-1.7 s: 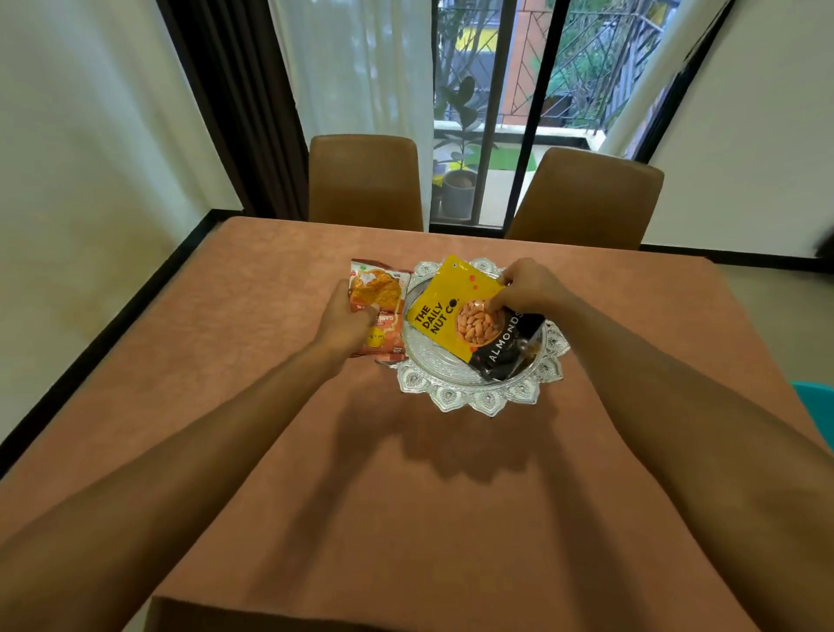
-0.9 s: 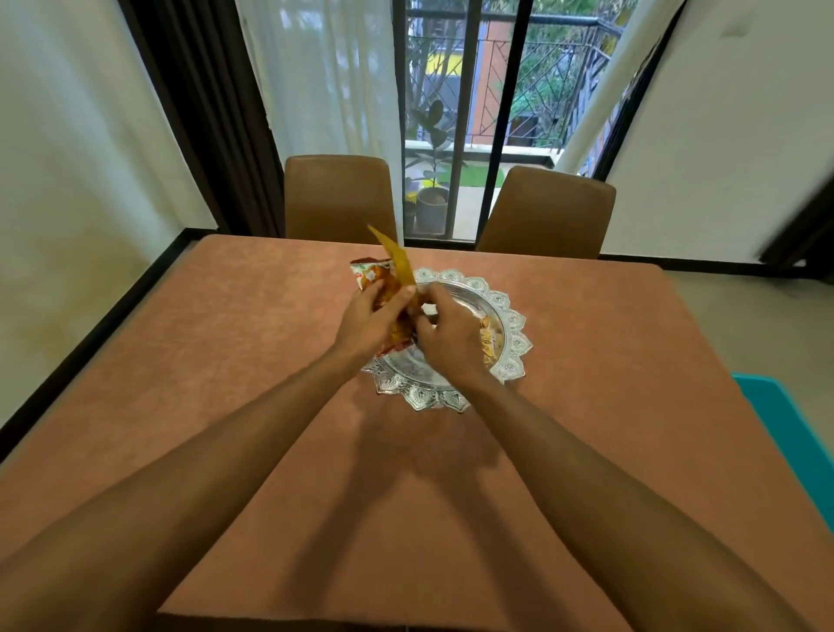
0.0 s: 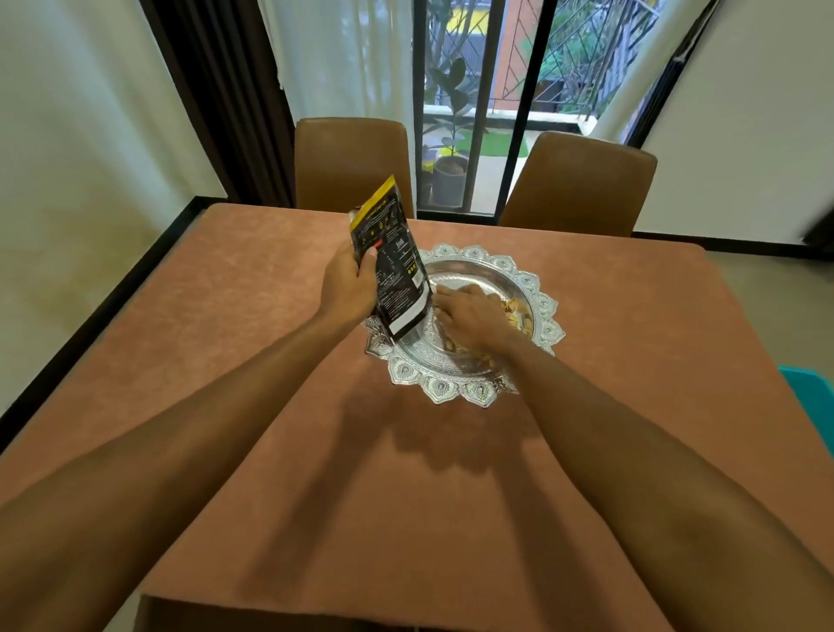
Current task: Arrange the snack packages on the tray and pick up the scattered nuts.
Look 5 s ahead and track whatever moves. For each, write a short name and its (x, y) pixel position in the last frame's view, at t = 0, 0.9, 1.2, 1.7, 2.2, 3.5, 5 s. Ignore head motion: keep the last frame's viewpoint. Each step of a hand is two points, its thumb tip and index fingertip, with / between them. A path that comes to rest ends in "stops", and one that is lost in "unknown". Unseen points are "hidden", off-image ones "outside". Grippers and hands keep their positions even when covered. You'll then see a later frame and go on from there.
yellow and black almond pouch: (394, 261) (458, 242) (514, 287) (502, 293) (483, 301) (450, 299) (450, 299)
orange and white snack packet: (356, 222) (472, 209) (536, 261) (540, 271) (523, 290) (464, 362) (464, 362)
handful of nuts: (513, 318) (466, 355) (471, 359) (465, 365) (465, 365) (467, 372) hidden
left hand: (370, 245)/(377, 247) (442, 241)/(456, 219) (485, 285)/(508, 266) (469, 300)/(487, 272) (482, 337)/(495, 303) (461, 366)/(455, 377) (443, 298)/(441, 311)
right hand: (436, 306)/(433, 306) (456, 341)/(448, 336) (473, 336)/(464, 336) (475, 348)/(465, 340) (488, 352)/(470, 348) (472, 359)/(478, 369) (465, 279)/(478, 305)

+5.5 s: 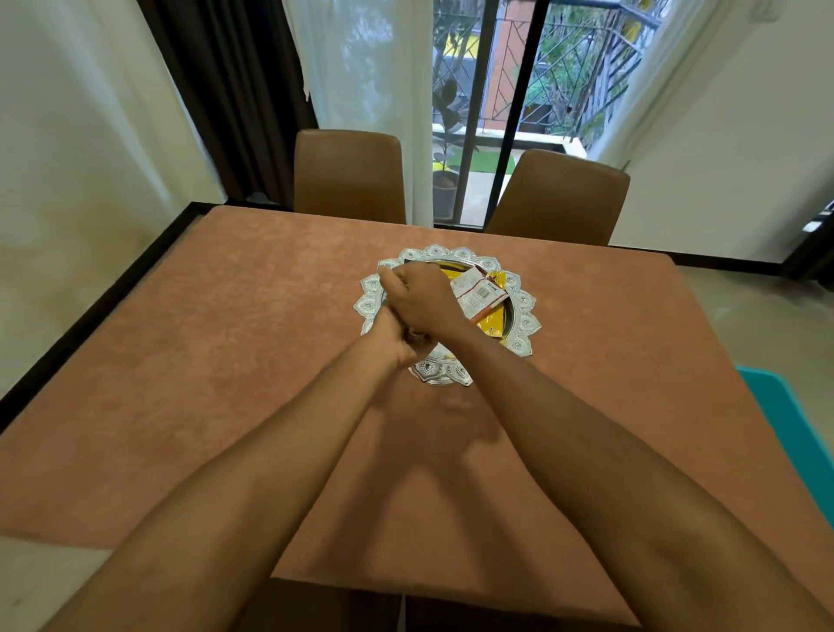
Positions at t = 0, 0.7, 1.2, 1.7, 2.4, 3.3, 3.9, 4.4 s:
handful of nuts: hidden (401, 315) hidden hidden hidden hidden (379, 330) (396, 326)
left hand: (405, 283)/(420, 294) (395, 303)/(411, 296) (389, 318)/(374, 310) (379, 323)/(365, 315) (379, 331)/(372, 322) (377, 331)/(374, 320) (378, 312)/(393, 313) (390, 306)/(414, 306)
right hand: (386, 271)/(406, 300) (431, 270)/(433, 290) (467, 338)/(481, 348) (466, 323)/(467, 327) (450, 348)/(442, 345) (442, 359)/(444, 365) (435, 352)/(429, 345) (411, 297)/(406, 290)

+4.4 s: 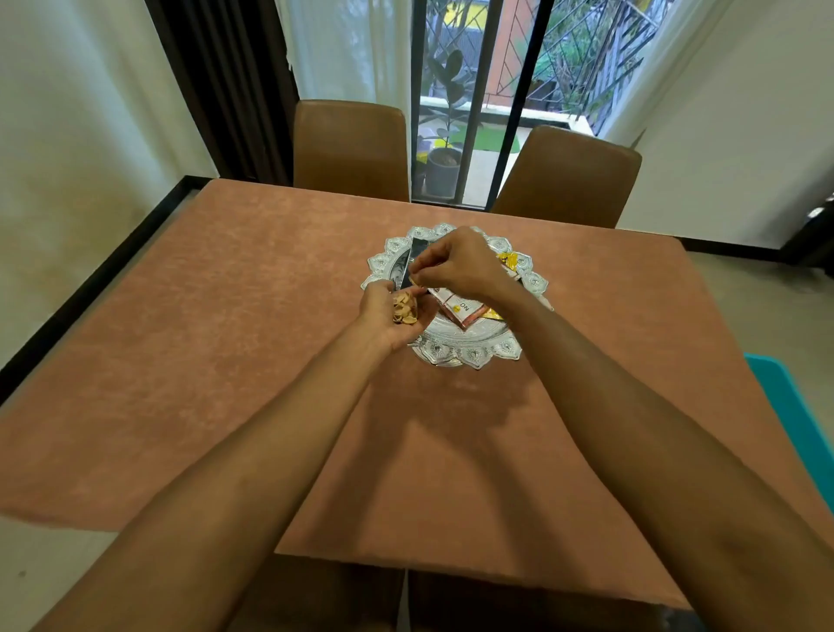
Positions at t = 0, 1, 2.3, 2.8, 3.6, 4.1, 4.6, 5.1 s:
left hand: (398, 287)/(424, 287) (383, 294)/(380, 289) (404, 285)/(407, 289) (414, 302)/(410, 296) (398, 310)/(391, 306) (381, 339)/(376, 348) (390, 341)/(386, 346) (427, 387)/(423, 416)
right hand: (420, 277)/(415, 270) (443, 319)/(439, 327) (506, 307)/(492, 308) (488, 341)/(490, 349) (460, 343)/(451, 339) (467, 329)/(460, 326) (457, 341)/(446, 336) (517, 384)/(505, 376)

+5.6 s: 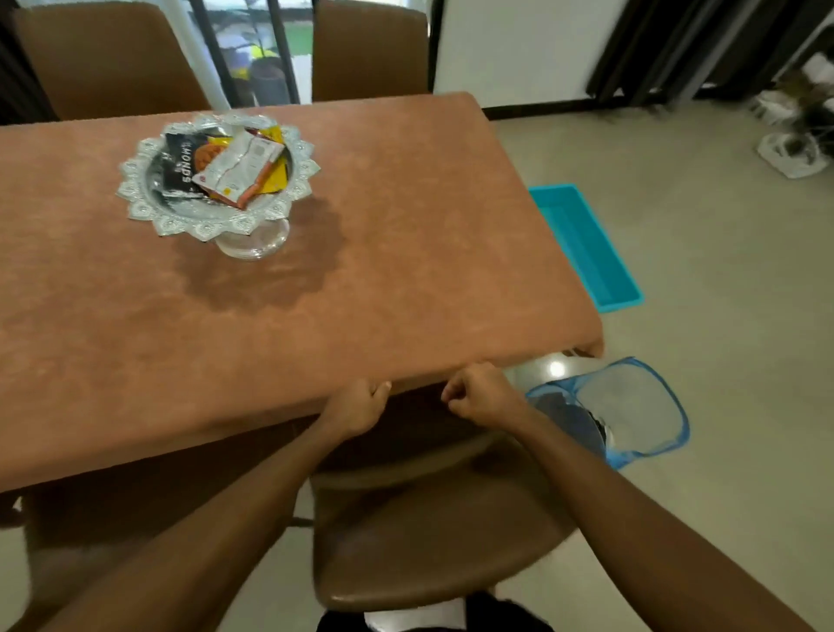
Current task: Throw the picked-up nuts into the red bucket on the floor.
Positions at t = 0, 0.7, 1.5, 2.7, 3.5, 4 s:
left hand: (386, 383)/(371, 414) (117, 629)/outside outside outside outside outside
right hand: (453, 407)/(445, 403) (247, 577)/(236, 585) outside outside outside outside

